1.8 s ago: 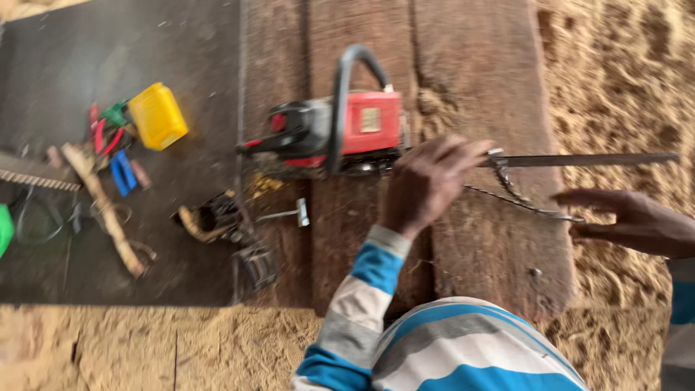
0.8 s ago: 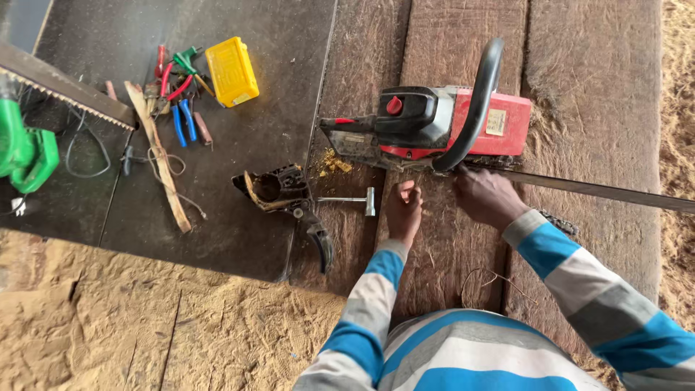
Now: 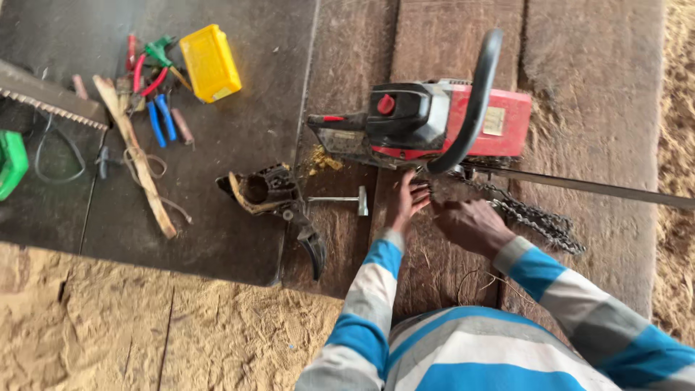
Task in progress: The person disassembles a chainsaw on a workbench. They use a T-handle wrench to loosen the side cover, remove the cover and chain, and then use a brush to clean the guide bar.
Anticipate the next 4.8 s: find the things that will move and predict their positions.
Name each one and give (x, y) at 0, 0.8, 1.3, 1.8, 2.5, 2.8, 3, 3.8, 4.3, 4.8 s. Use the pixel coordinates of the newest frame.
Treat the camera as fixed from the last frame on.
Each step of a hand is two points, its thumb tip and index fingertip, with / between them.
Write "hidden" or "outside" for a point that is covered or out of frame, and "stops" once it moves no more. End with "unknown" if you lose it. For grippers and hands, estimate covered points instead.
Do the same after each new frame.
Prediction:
chainsaw chain: (521, 213) (476, 212) (461, 236) (458, 233) (548, 231) (507, 258) (521, 255) (562, 243) (541, 231) (534, 218)
left hand: (413, 176)/(417, 178) (391, 201)/(393, 201) (370, 203)/(376, 205) (380, 210)/(385, 213) (358, 210)/(363, 193) (379, 218)/(375, 209) (386, 215)/(381, 209) (386, 213)/(390, 210) (398, 222)/(398, 220) (407, 211)/(403, 209)
right hand: (438, 218)/(432, 204) (550, 241)/(564, 228) (590, 247)/(587, 238) (490, 231)/(501, 244) (683, 252)/(687, 243) (667, 274)/(672, 269) (686, 275)/(689, 269) (679, 275)/(672, 276) (685, 282)/(678, 282) (690, 283)/(681, 284)

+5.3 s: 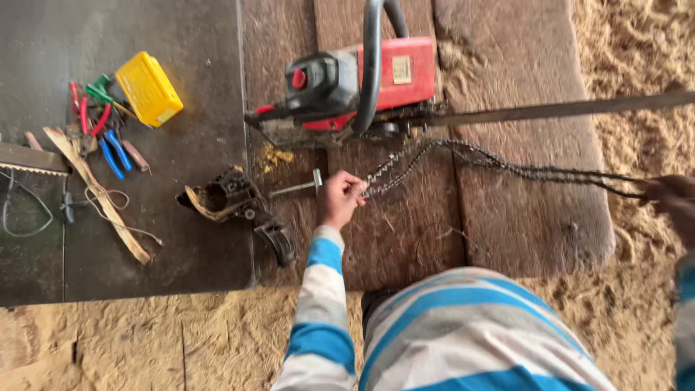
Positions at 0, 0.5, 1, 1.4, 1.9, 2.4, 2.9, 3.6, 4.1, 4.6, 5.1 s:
chainsaw chain: (489, 160) (495, 187) (488, 177) (495, 184) (489, 185) (492, 185) (486, 160) (428, 128) (356, 130) (282, 154) (197, 138)
left hand: (364, 179)/(360, 179) (341, 176)/(338, 178) (342, 195)/(338, 197) (343, 199)/(342, 195) (336, 198)/(337, 192) (333, 196)/(330, 184) (392, 154)/(399, 144) (429, 127)/(426, 104) (291, 136)/(265, 103) (267, 177)/(265, 162) (179, 136)/(179, 138)
right hand: (635, 185)/(629, 189) (635, 185)/(630, 190) (637, 178)/(632, 182) (655, 168)/(653, 165) (648, 173)/(643, 169) (658, 163)/(655, 153) (591, 142)/(596, 124) (437, 120)/(443, 103) (370, 159)/(358, 144) (253, 148)/(249, 142) (311, 178)/(310, 171)

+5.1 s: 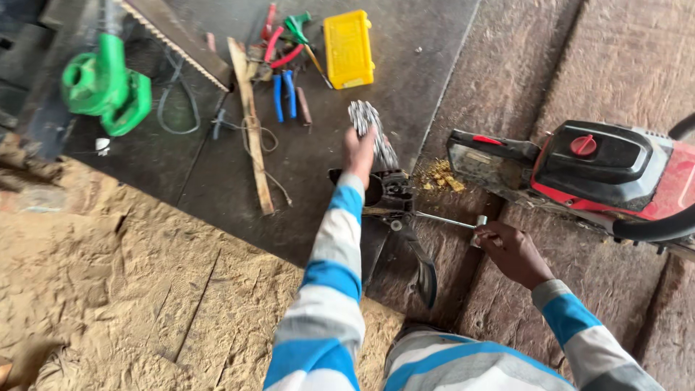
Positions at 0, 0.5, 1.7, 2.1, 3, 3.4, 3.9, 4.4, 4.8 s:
chainsaw chain: (371, 130) (367, 114) stops
black chainsaw side cover: (391, 206) (374, 197) (378, 218) (342, 198) (296, 163) stops
metal T-handle wrench: (456, 224) (456, 224) (505, 258) (421, 213) (336, 137) stops
red-handled paintbrush: (263, 36) (263, 36) (263, 36) (263, 36) (250, 42) (256, 43) (310, 69) (514, 332) (585, 286)
left hand: (375, 129)/(369, 129) (395, 194)/(378, 175) (398, 242)/(387, 230) (358, 222)/(351, 215) (266, 68)/(259, 63) (266, 59)/(250, 53) (314, 93)/(310, 78) (504, 259)/(511, 239) (572, 310)/(586, 288)
right hand: (481, 240)/(479, 230) (478, 241)/(480, 226) (512, 264)/(512, 248) (427, 220)/(425, 207) (349, 150)/(353, 146) (349, 158)/(354, 153) (372, 161)/(389, 143) (546, 297)/(529, 290) (642, 356)/(650, 343)

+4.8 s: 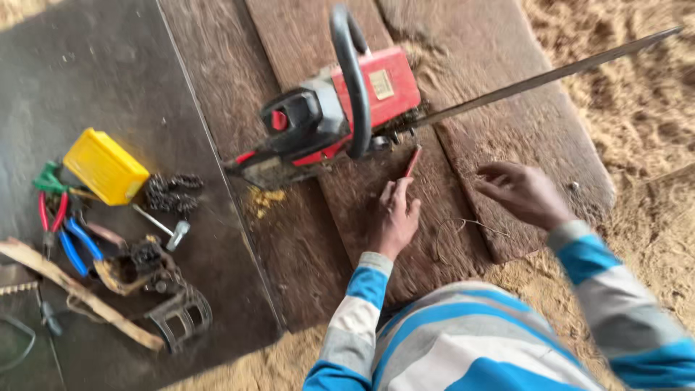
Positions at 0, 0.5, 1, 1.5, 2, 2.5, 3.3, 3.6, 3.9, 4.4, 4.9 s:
red-handled paintbrush: (402, 185) (410, 199) (414, 217) (414, 217) (414, 217) (414, 217) (414, 217) (414, 217) (414, 217) (414, 217) (436, 212)
chainsaw guide bar: (543, 79) (543, 79) (549, 82) (544, 84) (536, 83) (543, 123) (438, 191) (411, 227) (467, 183) (540, 84) (539, 68)
red and black chainsaw body: (328, 119) (328, 119) (328, 119) (328, 119) (328, 119) (328, 119) (328, 119) (328, 119) (328, 119) (328, 119) (340, 75)
left hand: (420, 203)/(412, 181) (450, 204)/(443, 191) (435, 125)/(433, 137) (440, 118)/(433, 122) (453, 109)/(446, 122) (478, 153)/(463, 148) (360, 213)/(377, 205) (347, 225)/(361, 217) (438, 164)/(447, 166) (423, 105)/(410, 61) outside
right hand: (476, 191)/(477, 176) (523, 215)/(514, 200) (601, 69)/(584, 93) (603, 57)/(593, 68) (611, 43)/(604, 58) (619, 78)/(598, 80) (508, 165)/(478, 167) (549, 206)/(533, 173) (523, 252)/(539, 189) (548, 153)/(584, 118) (441, 186)/(429, 168)

